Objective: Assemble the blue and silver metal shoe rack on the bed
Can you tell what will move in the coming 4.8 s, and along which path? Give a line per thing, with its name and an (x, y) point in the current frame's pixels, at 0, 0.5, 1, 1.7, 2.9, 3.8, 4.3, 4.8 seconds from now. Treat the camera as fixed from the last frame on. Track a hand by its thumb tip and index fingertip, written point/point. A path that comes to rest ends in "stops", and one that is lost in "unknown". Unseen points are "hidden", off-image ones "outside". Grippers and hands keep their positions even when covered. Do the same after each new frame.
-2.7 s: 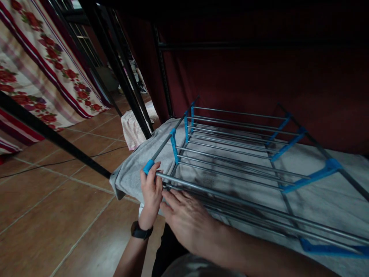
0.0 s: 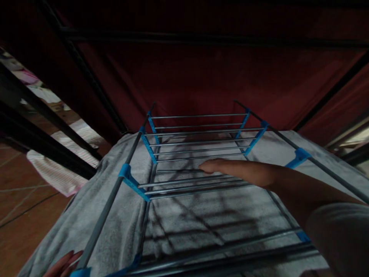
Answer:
blue and silver metal shoe rack: (208, 192) (208, 192) (208, 192) (208, 192) (219, 192) (216, 190) (219, 179) (219, 179)
silver metal rod: hidden (213, 149) (219, 141) (223, 154) (218, 161) (213, 159) (211, 163) (209, 167)
right hand: (205, 173)/(202, 173) (194, 159)/(195, 159) (214, 149)/(216, 147) (215, 166)/(217, 167) (204, 170)/(206, 171) (200, 168)/(201, 171) unknown

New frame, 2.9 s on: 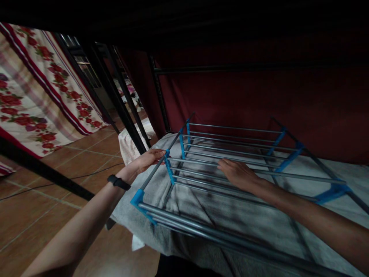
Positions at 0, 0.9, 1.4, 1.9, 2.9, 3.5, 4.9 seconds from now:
blue and silver metal shoe rack: (228, 189) (227, 190) (230, 179) (230, 179) (233, 176) (234, 176) (235, 184)
left hand: (168, 154)/(169, 156) (168, 152)/(166, 154) (259, 168)/(258, 164) (290, 190)/(285, 187) (290, 186)/(281, 188) (292, 186)/(285, 190) (191, 135)/(187, 135)

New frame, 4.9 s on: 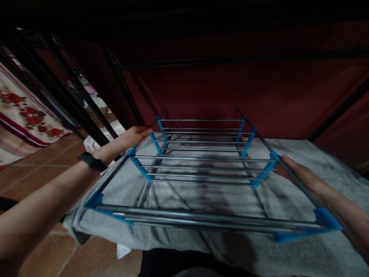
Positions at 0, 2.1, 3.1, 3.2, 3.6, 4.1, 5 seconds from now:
blue and silver metal shoe rack: (203, 171) (190, 175) (192, 174) (191, 174) (191, 174) (192, 176) (193, 177)
left hand: (156, 130)/(155, 132) outside/(216, 275) (251, 232)/(258, 228) (251, 232)/(258, 228) (251, 233)/(258, 229) (253, 238)/(257, 230) (265, 231)/(266, 223)
right hand: (282, 159)/(273, 160) (303, 244)/(299, 236) (280, 239)/(272, 232) (280, 240)/(272, 233) (280, 242)/(272, 235) (278, 245)/(269, 232) (286, 238)/(279, 227)

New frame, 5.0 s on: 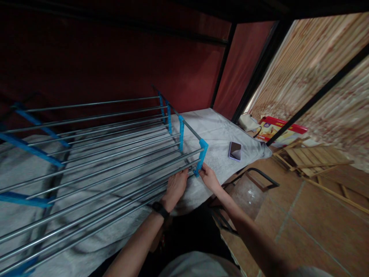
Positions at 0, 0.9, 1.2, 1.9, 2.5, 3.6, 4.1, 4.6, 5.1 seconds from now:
left hand: (188, 176)/(189, 171) (188, 176)/(191, 171) (187, 177)/(191, 171) (185, 179)/(195, 170) (187, 178)/(194, 170) (187, 178)/(195, 169) (188, 179)/(195, 169) (185, 193)/(194, 183) (183, 185)/(186, 180)
right hand: (199, 172)/(196, 168) (199, 172)/(195, 171) (199, 172)/(194, 172) (199, 172)/(195, 172) (196, 175)/(194, 170) (197, 175)/(196, 173) (197, 175)/(196, 172) (200, 179)/(196, 177) (200, 180)/(195, 177)

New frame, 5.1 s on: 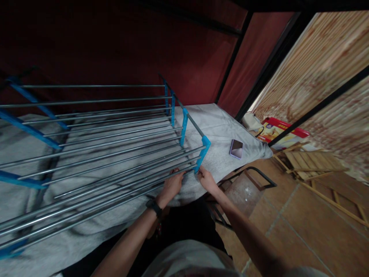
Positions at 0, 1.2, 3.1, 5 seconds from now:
blue and silver metal shoe rack: (114, 154) (115, 153) (129, 159) (116, 152)
left hand: (182, 178)/(186, 173) (182, 179)/(187, 174) outside (62, 211)/(74, 188)
right hand: (200, 175)/(195, 171) (199, 177)/(195, 174) (90, 190)/(95, 190) (113, 185)/(117, 182)

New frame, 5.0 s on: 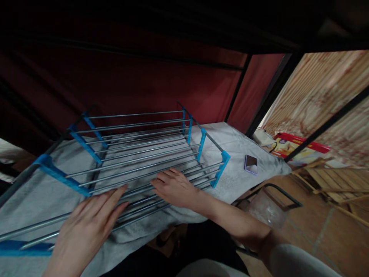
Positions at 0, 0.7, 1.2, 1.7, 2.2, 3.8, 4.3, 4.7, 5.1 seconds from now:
silver metal rod: hidden hidden hidden hidden hidden hidden hidden (138, 166) (122, 144)
right hand: (154, 190)/(156, 188) (230, 156)/(220, 155) (229, 157)/(220, 156) (228, 157)/(221, 154) (228, 157)/(220, 154) (206, 162)/(206, 163) (204, 167)/(203, 166) unknown

